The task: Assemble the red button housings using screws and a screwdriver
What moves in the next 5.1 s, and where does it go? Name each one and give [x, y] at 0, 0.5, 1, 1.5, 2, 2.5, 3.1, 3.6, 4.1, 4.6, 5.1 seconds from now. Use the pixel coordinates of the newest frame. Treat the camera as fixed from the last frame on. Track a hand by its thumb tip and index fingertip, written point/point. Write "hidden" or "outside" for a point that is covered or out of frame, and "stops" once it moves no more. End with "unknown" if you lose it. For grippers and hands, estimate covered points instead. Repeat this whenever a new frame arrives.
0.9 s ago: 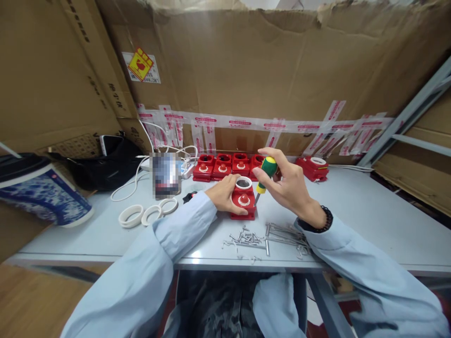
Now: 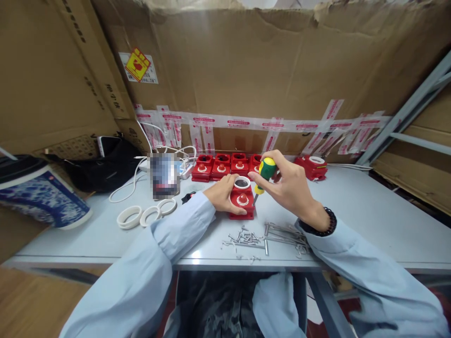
left hand: [246, 214]/[245, 178] [246, 215]/[246, 179] [246, 214]/[245, 178] [246, 214]/[245, 179] [246, 214]/[244, 178] [245, 214]/[245, 178] [246, 214]/[244, 179] [245, 214]/[244, 179] [246, 214]/[245, 179] [247, 211]/[240, 175] [243, 214]/[236, 183]
right hand: [253, 175]/[260, 162] [258, 176]/[260, 156] [256, 178]/[257, 150] [256, 175]/[261, 154] [255, 174]/[264, 161] [251, 178]/[264, 161] [265, 184]/[263, 166] [261, 178]/[263, 160] [254, 176]/[261, 166] [258, 167]/[264, 159] [258, 165]/[262, 156]

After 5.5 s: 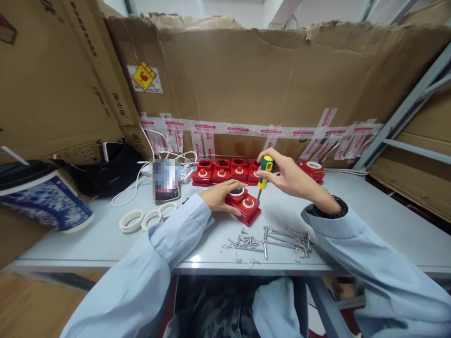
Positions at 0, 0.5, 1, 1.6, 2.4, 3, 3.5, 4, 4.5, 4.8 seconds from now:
green and yellow screwdriver: [264, 175] [262, 194] [257, 195] [268, 188] [277, 179] [276, 180] [278, 179] [273, 182] [264, 183] [261, 182]
small silver screw: hidden hidden [242, 230] [246, 222] [252, 207] [252, 208] stops
left hand: [241, 216]/[250, 187] [244, 214]/[238, 191] stops
right hand: [258, 171]/[260, 163] [256, 188]/[261, 179] [251, 193]/[255, 184] [265, 181]/[270, 172] [276, 171]/[283, 163] [275, 171]/[281, 163] [276, 171]/[282, 163] [271, 176]/[276, 167] [261, 179]/[260, 163] [255, 182]/[256, 166]

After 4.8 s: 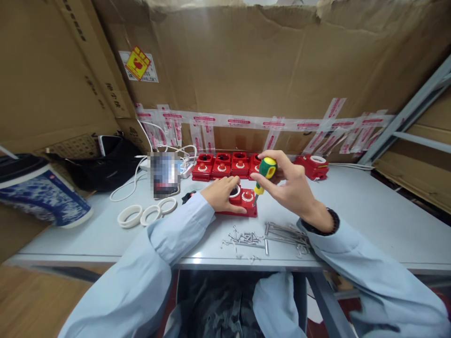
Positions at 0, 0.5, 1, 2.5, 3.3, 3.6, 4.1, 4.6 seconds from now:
left hand: [247, 213]/[240, 188] [246, 212]/[240, 187] [268, 186]/[261, 172] [264, 186]/[255, 180] [262, 185]/[258, 178] [263, 186]/[255, 182] [267, 189]/[257, 183] [264, 198]/[262, 182]
right hand: [256, 177]/[258, 160] [255, 174]/[262, 164] [258, 164]/[257, 161] [254, 175]/[261, 157] [260, 174]/[259, 154] [257, 174]/[261, 154] stops

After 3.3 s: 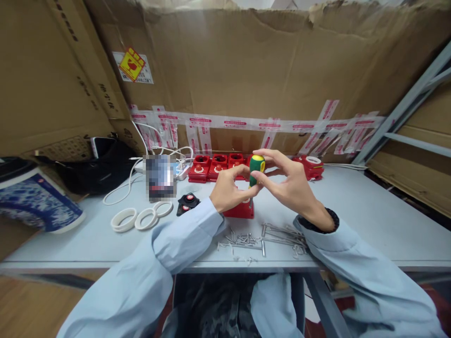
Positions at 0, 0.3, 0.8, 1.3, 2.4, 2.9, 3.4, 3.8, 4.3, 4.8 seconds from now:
green and yellow screwdriver: [256, 173] [259, 172] [261, 174] [261, 177] [260, 176] [261, 174] [309, 150] [298, 221] [298, 217] [301, 182]
T-shaped metal rod: hidden hidden hidden hidden hidden hidden hidden hidden [282, 217] [274, 201]
left hand: [258, 186]/[254, 179] [260, 186]/[251, 183] [263, 190]/[254, 184] [261, 198]/[259, 182] [243, 212]/[252, 189] [243, 212]/[252, 188] [240, 215]/[250, 192] [229, 210]/[235, 184] [230, 212]/[236, 185] [265, 217]/[272, 202]
right hand: [256, 174]/[255, 155] [253, 175]/[257, 155] [253, 172]/[257, 160] [251, 173]/[262, 162] [251, 168]/[260, 164] [258, 157]/[265, 161] [301, 134]/[312, 135] [288, 223]/[288, 228] [294, 217]/[292, 224] [285, 178]/[286, 182]

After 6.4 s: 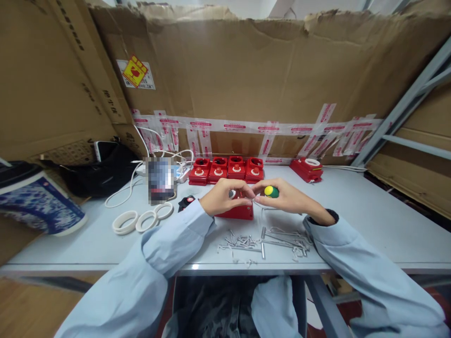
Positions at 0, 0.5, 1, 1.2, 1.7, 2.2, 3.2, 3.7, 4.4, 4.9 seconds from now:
red button housing with white ring: [236, 209] [236, 209] [236, 209] [236, 209] [236, 209] [236, 209] [236, 209] [236, 209] [234, 204] [230, 199]
left hand: [253, 204]/[253, 199] [253, 200]/[256, 197] [253, 196]/[254, 192] [254, 197]/[255, 192] [253, 194]/[256, 188] [253, 190]/[249, 181] [254, 190]/[246, 183] [254, 187]/[248, 181] [238, 201]/[246, 184] [239, 197]/[237, 182]
right hand: [257, 200]/[250, 197] [254, 200]/[254, 201] [255, 196]/[255, 197] [255, 195]/[256, 196] [256, 197]/[256, 196] [254, 192]/[252, 189] [253, 192]/[251, 191] [255, 190]/[252, 188] [258, 190]/[258, 190] [261, 187]/[259, 188]

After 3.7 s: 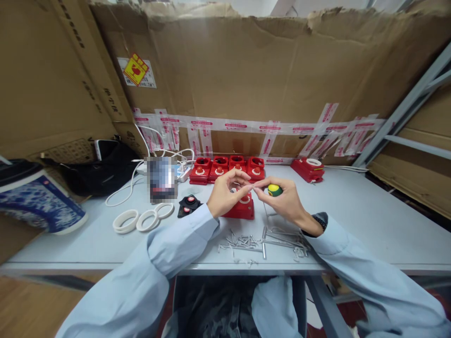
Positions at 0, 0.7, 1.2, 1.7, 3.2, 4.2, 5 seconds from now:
green and yellow screwdriver: [275, 191] [278, 189] [279, 187] [279, 187] [269, 197] [272, 194] [274, 190]
red button housing with white ring: [238, 207] [235, 203] [231, 199] [239, 205] [235, 191] [237, 188] [238, 187]
T-shaped metal rod: [265, 208] [266, 207] [265, 204] [264, 203] [259, 217] [258, 208] [256, 204]
left hand: [255, 187]/[249, 180] [239, 201]/[247, 183] [240, 197]/[238, 182] [230, 209]/[250, 194] [237, 209]/[237, 181] [246, 201]/[236, 176] [249, 200]/[236, 175]
right hand: [256, 190]/[253, 188] [260, 190]/[259, 190] [262, 187]/[261, 188] [261, 188]/[261, 189] [257, 202]/[254, 203] [258, 194]/[255, 194] [256, 194]/[254, 193]

